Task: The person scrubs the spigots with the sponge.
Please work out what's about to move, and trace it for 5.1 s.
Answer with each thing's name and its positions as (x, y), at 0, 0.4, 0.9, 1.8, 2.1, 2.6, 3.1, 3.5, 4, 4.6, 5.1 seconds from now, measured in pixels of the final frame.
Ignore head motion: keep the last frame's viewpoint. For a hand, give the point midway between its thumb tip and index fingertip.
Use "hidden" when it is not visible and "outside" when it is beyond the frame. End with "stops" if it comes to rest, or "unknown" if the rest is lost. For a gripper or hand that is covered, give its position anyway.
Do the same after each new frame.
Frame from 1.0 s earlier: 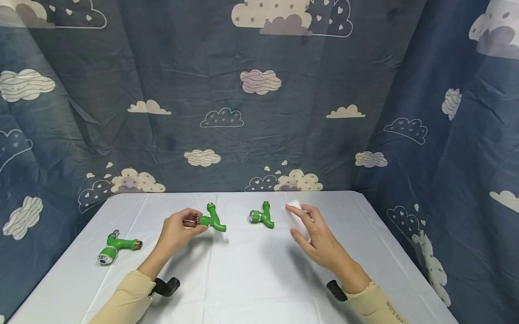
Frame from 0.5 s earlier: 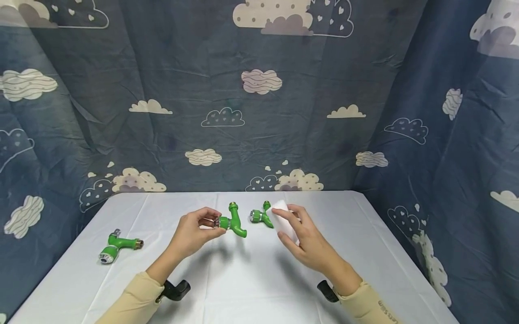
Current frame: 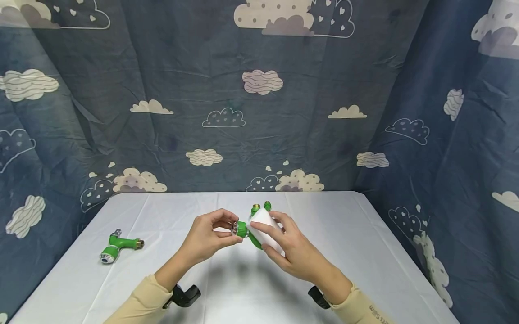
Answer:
green spigot with chrome cap: (248, 230) (247, 230) (246, 233) (254, 246) (253, 248) (250, 232) (248, 223) (246, 217) (243, 211) (242, 207) (249, 210)
white sponge block: (265, 229) (264, 228) (263, 227) (276, 217) (280, 218) (268, 224) (266, 223) (270, 222) (277, 224) (272, 217) (265, 211)
left hand: (249, 230) (249, 231) (247, 233) (249, 243) (248, 245) (249, 236) (251, 231) (245, 226) (242, 221) (237, 214) (252, 215)
right hand: (265, 234) (263, 235) (263, 234) (277, 222) (280, 220) (270, 230) (265, 229) (269, 226) (277, 226) (276, 221) (266, 218)

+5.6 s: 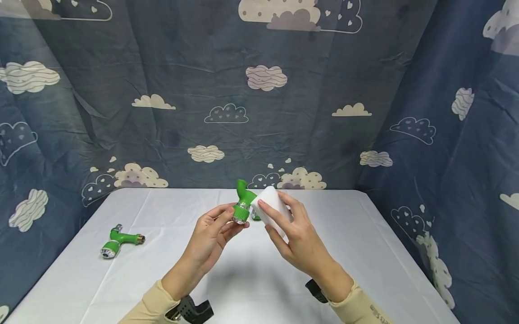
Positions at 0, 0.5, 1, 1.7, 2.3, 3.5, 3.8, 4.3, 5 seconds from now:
green spigot with chrome cap: (244, 201) (241, 199) (241, 197) (243, 203) (246, 210) (235, 193) (241, 197) stops
white sponge block: (270, 208) (277, 206) (277, 203) (261, 205) (268, 201) (276, 206) (265, 210) (270, 207) (282, 202)
left hand: (245, 206) (240, 205) (241, 204) (246, 206) (245, 212) (234, 199) (241, 202) stops
right hand: (272, 215) (278, 211) (277, 208) (262, 213) (270, 207) (279, 211) (270, 216) (274, 212) (285, 202)

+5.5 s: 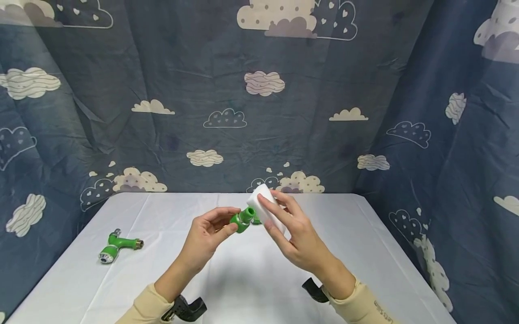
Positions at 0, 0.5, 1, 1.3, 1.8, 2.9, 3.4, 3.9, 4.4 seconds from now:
green spigot with chrome cap: (245, 217) (244, 216) (243, 215) (246, 218) (249, 218) (248, 217) (246, 218) (251, 224) (255, 227)
white sponge block: (265, 206) (273, 202) (276, 200) (275, 201) (277, 200) (268, 212) (266, 219) (268, 217) (271, 213)
right hand: (271, 210) (275, 205) (280, 201) (279, 200) (282, 201) (271, 218) (268, 225) (270, 222) (274, 217)

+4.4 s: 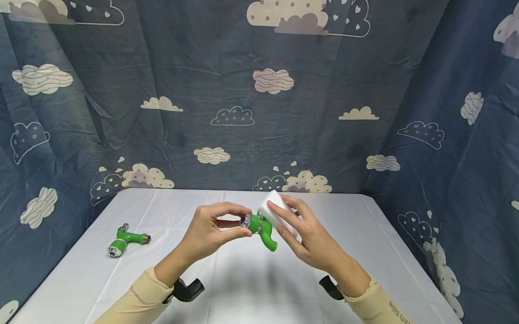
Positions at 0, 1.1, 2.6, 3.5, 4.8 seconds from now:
green spigot with chrome cap: (262, 226) (264, 240) (257, 219) (251, 206) (247, 199)
white sponge block: (278, 212) (290, 220) (276, 214) (276, 205) (268, 200)
left hand: (258, 223) (256, 231) (251, 215) (247, 203) (248, 201)
right hand: (281, 217) (295, 209) (280, 216) (284, 210) (270, 211)

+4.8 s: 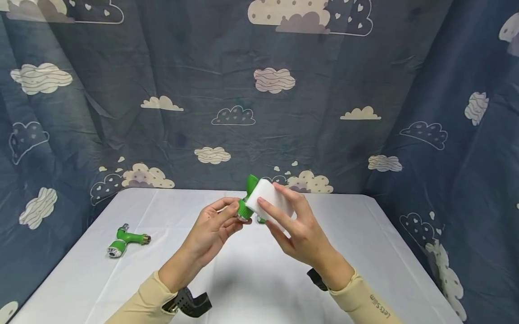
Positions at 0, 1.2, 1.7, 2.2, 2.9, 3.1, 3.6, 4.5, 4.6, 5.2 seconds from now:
green spigot with chrome cap: (247, 200) (234, 199) (213, 199) (195, 201) (184, 215) (183, 218) (184, 221) (185, 223) (185, 223) (190, 224)
white sponge block: (268, 202) (288, 199) (297, 204) (304, 209) (311, 213) (313, 214) (326, 212) (337, 214) (337, 214) (345, 214)
left hand: (248, 203) (233, 206) (214, 204) (196, 207) (186, 220) (186, 222) (185, 225) (186, 228) (187, 228) (203, 215)
right hand: (271, 212) (293, 202) (302, 206) (309, 212) (318, 216) (320, 216) (331, 212) (342, 211) (343, 211) (350, 210)

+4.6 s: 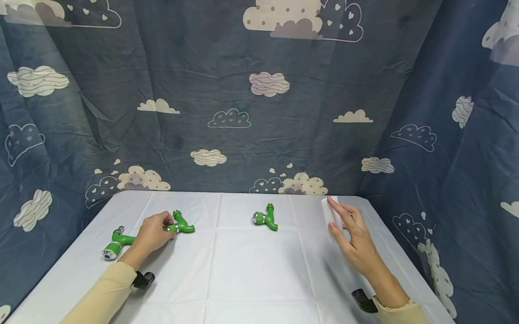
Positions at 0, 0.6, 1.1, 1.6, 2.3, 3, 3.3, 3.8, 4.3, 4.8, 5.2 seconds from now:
white sponge block: (331, 214) (339, 214) (340, 214) (339, 214) (333, 216) (326, 218) (325, 219) (323, 220) (320, 221) (310, 220) (296, 227)
left hand: (182, 230) (199, 217) (233, 211) (254, 213) (263, 214) (267, 215) (270, 216) (271, 214) (268, 213) (266, 213) (271, 217)
right hand: (336, 211) (343, 210) (344, 208) (343, 207) (337, 208) (328, 211) (327, 212) (326, 213) (322, 215) (308, 219) (296, 228)

